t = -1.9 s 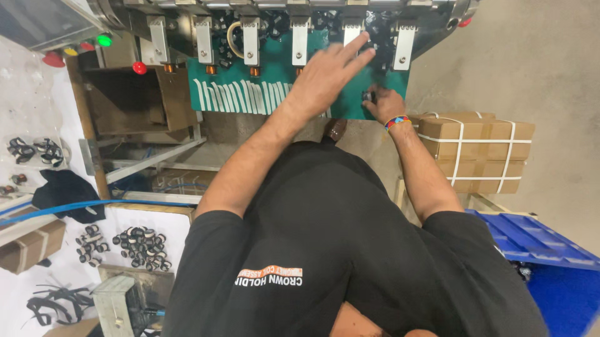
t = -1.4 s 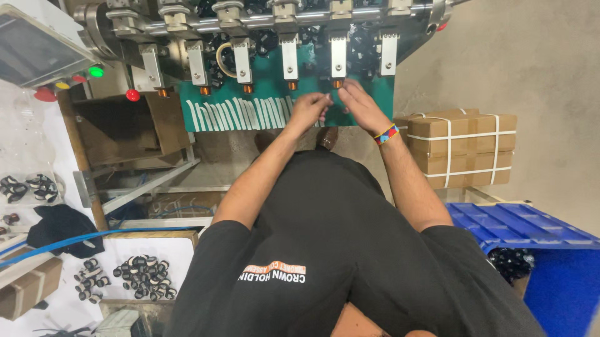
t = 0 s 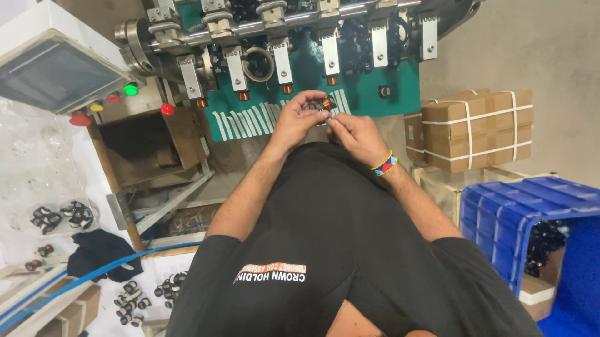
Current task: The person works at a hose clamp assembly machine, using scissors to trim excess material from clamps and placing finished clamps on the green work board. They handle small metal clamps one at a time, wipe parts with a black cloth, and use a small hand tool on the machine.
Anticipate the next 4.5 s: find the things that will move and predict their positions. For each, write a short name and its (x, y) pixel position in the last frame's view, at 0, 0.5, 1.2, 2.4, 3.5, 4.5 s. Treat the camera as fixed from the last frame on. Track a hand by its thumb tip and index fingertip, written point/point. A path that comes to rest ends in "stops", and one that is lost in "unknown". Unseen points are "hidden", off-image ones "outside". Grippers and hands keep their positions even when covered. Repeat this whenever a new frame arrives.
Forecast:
small black bobbin coil: (325, 104) (338, 102) (308, 114) (322, 127) (365, 119) (395, 86)
white tape strip: (344, 101) (344, 101) (345, 105) (324, 127) (364, 119) (396, 87)
left hand: (326, 114)/(325, 95) (334, 110)/(332, 98) (311, 122)/(302, 107) (311, 129)/(321, 120) (359, 125)/(352, 120) (325, 65)/(322, 61)
right hand: (333, 122)/(334, 132) (350, 128)/(350, 129) (336, 88)/(337, 84) (333, 125)/(333, 121) (367, 125)/(365, 111) (384, 93)/(391, 78)

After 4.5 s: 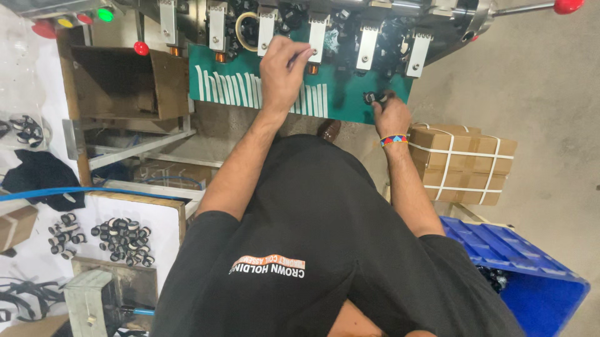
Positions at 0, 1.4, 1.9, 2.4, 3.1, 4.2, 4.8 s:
small black bobbin coil: (313, 68) (288, 118) (327, 105) (289, 100) (260, 96) (302, 109) (303, 119)
white tape strip: (325, 100) (325, 100) (325, 100) (325, 100) (313, 98) (307, 110) (308, 121)
left hand: (310, 52)/(308, 47) (287, 122)/(299, 111) (321, 110)/(327, 98) (287, 107)/(288, 96) (266, 105)/(266, 88) (296, 108)/(307, 102) (302, 131)/(305, 86)
right hand: (370, 101)/(382, 89) (307, 113)/(307, 116) (314, 123)/(317, 124) (331, 101)/(336, 91) (310, 99)/(311, 96) (316, 109)/(316, 103) (313, 112)/(313, 109)

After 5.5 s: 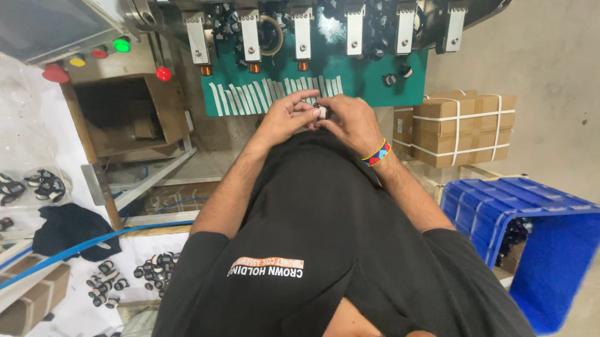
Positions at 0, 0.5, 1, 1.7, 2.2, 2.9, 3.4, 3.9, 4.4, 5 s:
small black bobbin coil: (322, 112) (332, 109) (384, 88) (388, 80) stops
small black bobbin coil: (303, 66) (303, 66) (302, 72) (302, 79) (306, 114) (325, 100) (338, 93) (308, 91) (283, 102) (321, 106)
white tape strip: (322, 112) (332, 109) (386, 88) (389, 80) stops
white tape strip: (339, 85) (339, 85) (339, 85) (339, 85) (339, 85) (339, 85) (339, 85) (339, 85) (333, 90) (326, 124)
left hand: (315, 113)/(319, 92) (313, 105)/(315, 109) (310, 44)/(296, 29) (309, 87)/(311, 86) (302, 124)/(311, 102) (319, 110)/(322, 93) (328, 102)/(323, 89) (307, 102)/(299, 88) (287, 112)/(280, 89) (318, 115)/(324, 94)
right hand: (321, 125)/(320, 103) (326, 119)/(335, 102) (377, 87)/(389, 77) (297, 63)/(285, 69) (316, 101)/(319, 124) (335, 104)/(338, 110) (335, 116)/(334, 118) (332, 95)/(330, 99) (331, 88)/(334, 85) (330, 116)/(339, 100)

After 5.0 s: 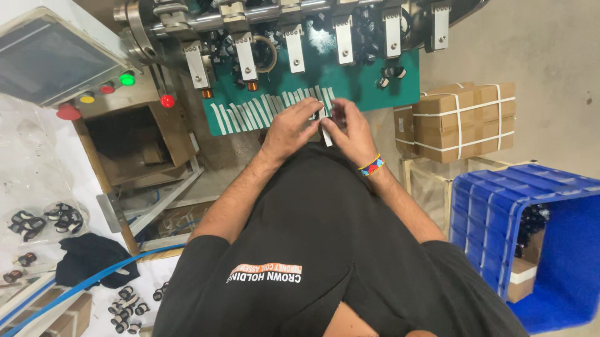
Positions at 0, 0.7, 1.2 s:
small black bobbin coil: (319, 114) (340, 110) (331, 113)
white tape strip: (325, 131) (341, 110) (332, 113)
left hand: (317, 123)/(320, 102) (331, 115)/(333, 97) (333, 124)/(329, 80)
right hand: (328, 123)/(336, 106) (348, 96)/(350, 86) (342, 110)/(341, 105)

